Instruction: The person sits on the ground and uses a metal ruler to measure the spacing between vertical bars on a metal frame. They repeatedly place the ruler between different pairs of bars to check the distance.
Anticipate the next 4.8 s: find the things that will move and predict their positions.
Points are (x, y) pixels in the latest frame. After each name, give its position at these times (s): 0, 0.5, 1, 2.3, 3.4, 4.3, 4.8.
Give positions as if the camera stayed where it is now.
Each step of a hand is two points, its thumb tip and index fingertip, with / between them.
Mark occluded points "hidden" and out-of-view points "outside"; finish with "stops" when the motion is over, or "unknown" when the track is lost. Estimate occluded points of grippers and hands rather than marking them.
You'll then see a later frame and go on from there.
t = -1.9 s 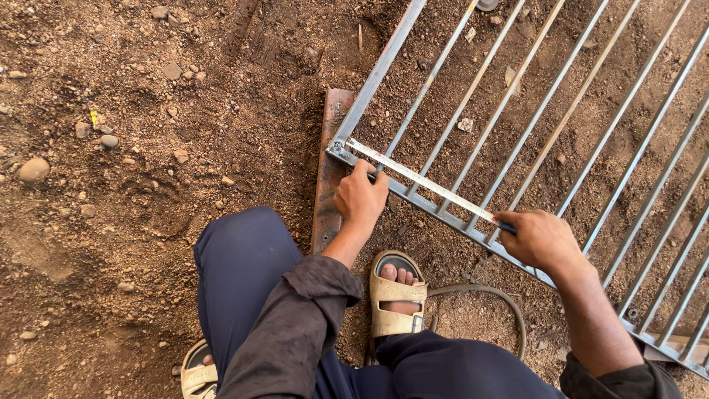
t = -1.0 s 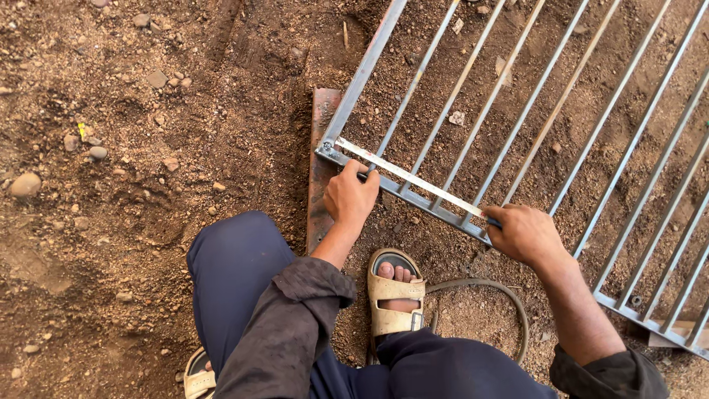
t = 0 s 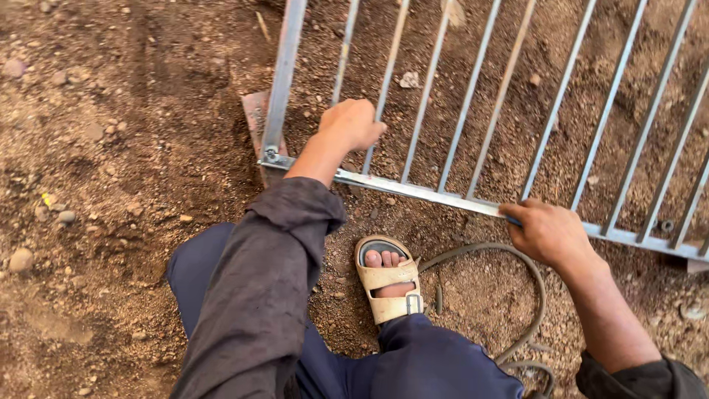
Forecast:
blue tape measure with metal blade: (427, 194) (428, 193) (427, 195) (425, 200) (523, 168) outside (700, 205)
thin steel bar with rust patch: (385, 86) (394, 91) (389, 90) (390, 98) (406, 80) stops
left hand: (384, 128)/(369, 130) (386, 129)/(375, 129) (382, 130)/(372, 131) (382, 135)/(377, 134) (325, 170)/(311, 153) (312, 177)/(293, 174) unknown
right hand: (509, 223)/(503, 208) (504, 221)/(499, 209) (501, 222)/(498, 208) (499, 226)/(495, 211) (518, 271)/(525, 256) (635, 253)/(636, 246) (606, 227)/(617, 223)

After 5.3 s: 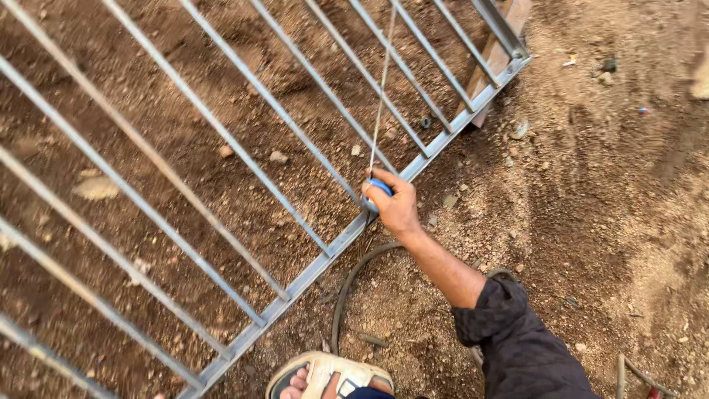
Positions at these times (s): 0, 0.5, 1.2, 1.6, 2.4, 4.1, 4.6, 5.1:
blue tape measure with metal blade: (381, 105) (235, 214) (211, 364) (278, 188) (416, 132) (464, 72) (484, 62) (224, 266)
right hand: (367, 186)/(369, 171) (346, 233)/(337, 219) (284, 343)/(263, 324) (330, 251)/(328, 241) (384, 157)/(386, 166) (440, 87)/(437, 94) (451, 86)/(450, 94) (292, 264)/(291, 246)

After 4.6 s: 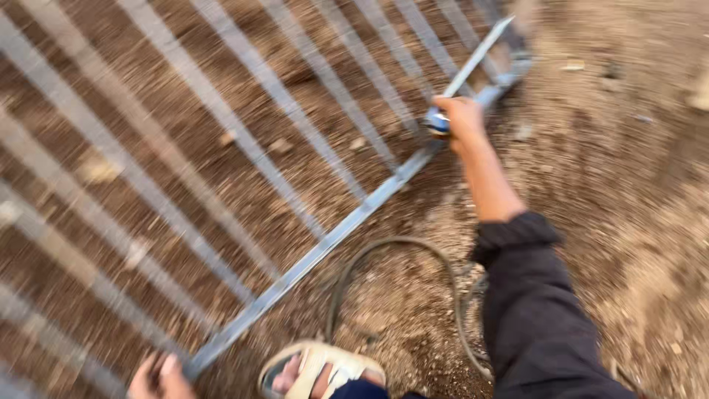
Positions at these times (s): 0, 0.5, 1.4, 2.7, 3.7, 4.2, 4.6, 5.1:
blue tape measure with metal blade: (465, 72) (215, 273) (179, 358) outside (174, 360) (174, 364) (175, 359) (182, 357)
left hand: (176, 367)/(162, 363) outside outside outside outside outside outside (82, 395)/outside
right hand: (435, 95)/(434, 102) (284, 270)/(282, 252) (241, 316)/(249, 297) (155, 366)/(174, 348) (226, 330)/(231, 305) (225, 329)/(231, 307) (225, 320)/(238, 300) (223, 322)/(237, 303)

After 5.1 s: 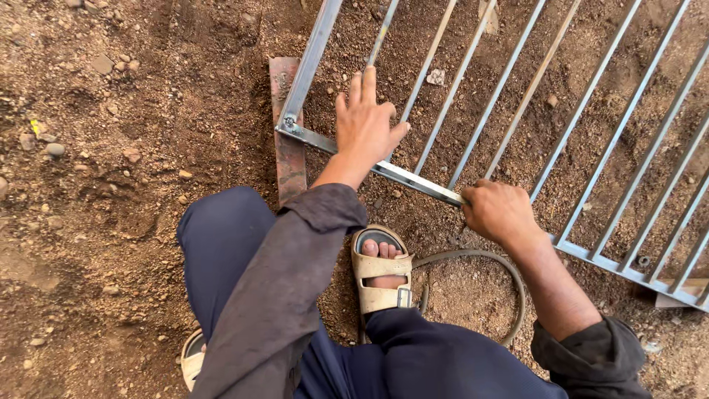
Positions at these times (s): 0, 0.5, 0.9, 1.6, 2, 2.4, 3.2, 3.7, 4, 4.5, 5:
blue tape measure with metal blade: (414, 180) (415, 180) (415, 182) (424, 171) (372, 146) (367, 141) (410, 130) (357, 83) (300, 118) (308, 120) (313, 124)
left hand: (406, 126)/(388, 122) (398, 132)/(386, 131) (395, 132)/(386, 129) (372, 111)/(359, 104) (347, 151)/(328, 147) (338, 144)/(326, 146) (419, 196)/(410, 179) (275, 110)/(278, 106) (247, 92)/(233, 86) (258, 95)/(243, 89) (262, 98)/(248, 92)
right hand: (463, 201)/(473, 205) (463, 203)/(473, 207) (461, 204)/(471, 207) (469, 208)/(477, 201) (437, 171)/(435, 173) (433, 164)/(436, 171) (438, 205)/(446, 198) (394, 173)/(405, 151) (397, 128)/(397, 121) (387, 135)/(393, 122) (387, 135)/(393, 126)

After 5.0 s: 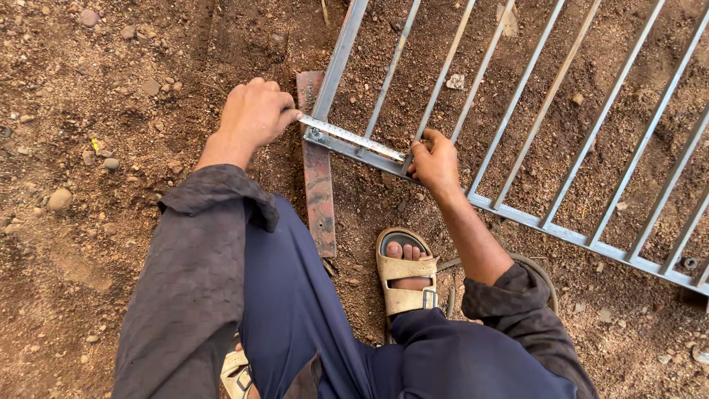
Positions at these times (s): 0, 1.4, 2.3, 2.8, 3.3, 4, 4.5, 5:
blue tape measure with metal blade: (345, 135) (386, 165) (385, 167) (390, 169) (385, 167) (387, 170) (387, 170) (412, 177)
thin silver steel bar: (473, 91) (518, 117) (516, 130) (514, 127) (516, 131) (515, 135) (528, 139) (564, 136)
left hand: (299, 115)/(287, 111) (340, 146)/(327, 141) (344, 145)/(331, 138) (349, 148)/(337, 141) (345, 148)/(333, 140) (348, 150)/(335, 143) (348, 150)/(335, 142) (368, 161)/(357, 153)
right hand: (415, 142)/(421, 133) (462, 150)/(461, 152) (464, 161)/(464, 152) (465, 155)/(462, 148) (456, 152)/(468, 147) (460, 160)/(470, 145) (464, 157)/(479, 150) (501, 170)/(522, 174)

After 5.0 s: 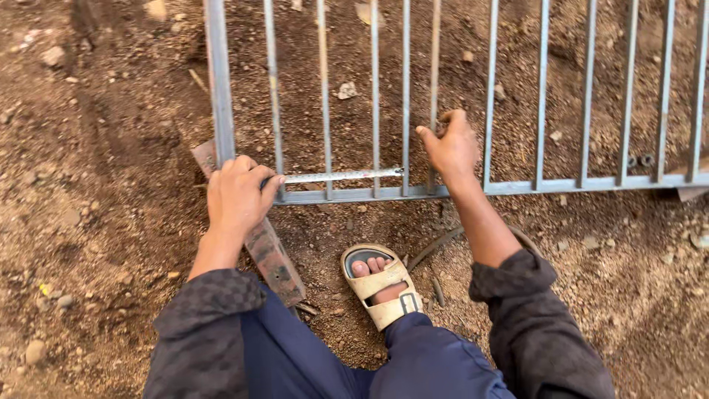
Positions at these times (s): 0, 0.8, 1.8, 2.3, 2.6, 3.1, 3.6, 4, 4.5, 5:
blue tape measure with metal blade: (332, 176) (332, 173) (335, 184) (336, 183) (340, 186) (345, 185) stops
thin blue-grey steel bar: (405, 98) (405, 98) (405, 98) (412, 105) (411, 108) stops
thin rusty brownish steel bar: (434, 96) (487, 95) (466, 104) stops
left hand: (283, 180)/(271, 178) (281, 177)/(272, 174) (286, 181)/(274, 178) (288, 180)/(275, 177) (293, 182)/(280, 180) (298, 186)/(286, 183) (300, 187)/(287, 184) stops
right hand: (420, 130)/(443, 124) (479, 140)/(483, 147) (408, 151)/(416, 152) (408, 160)/(407, 152) (410, 154)/(408, 146) (414, 146)/(408, 143) (413, 147)/(408, 144) (412, 148)/(407, 146) (415, 149)/(410, 147) (418, 150)/(413, 146)

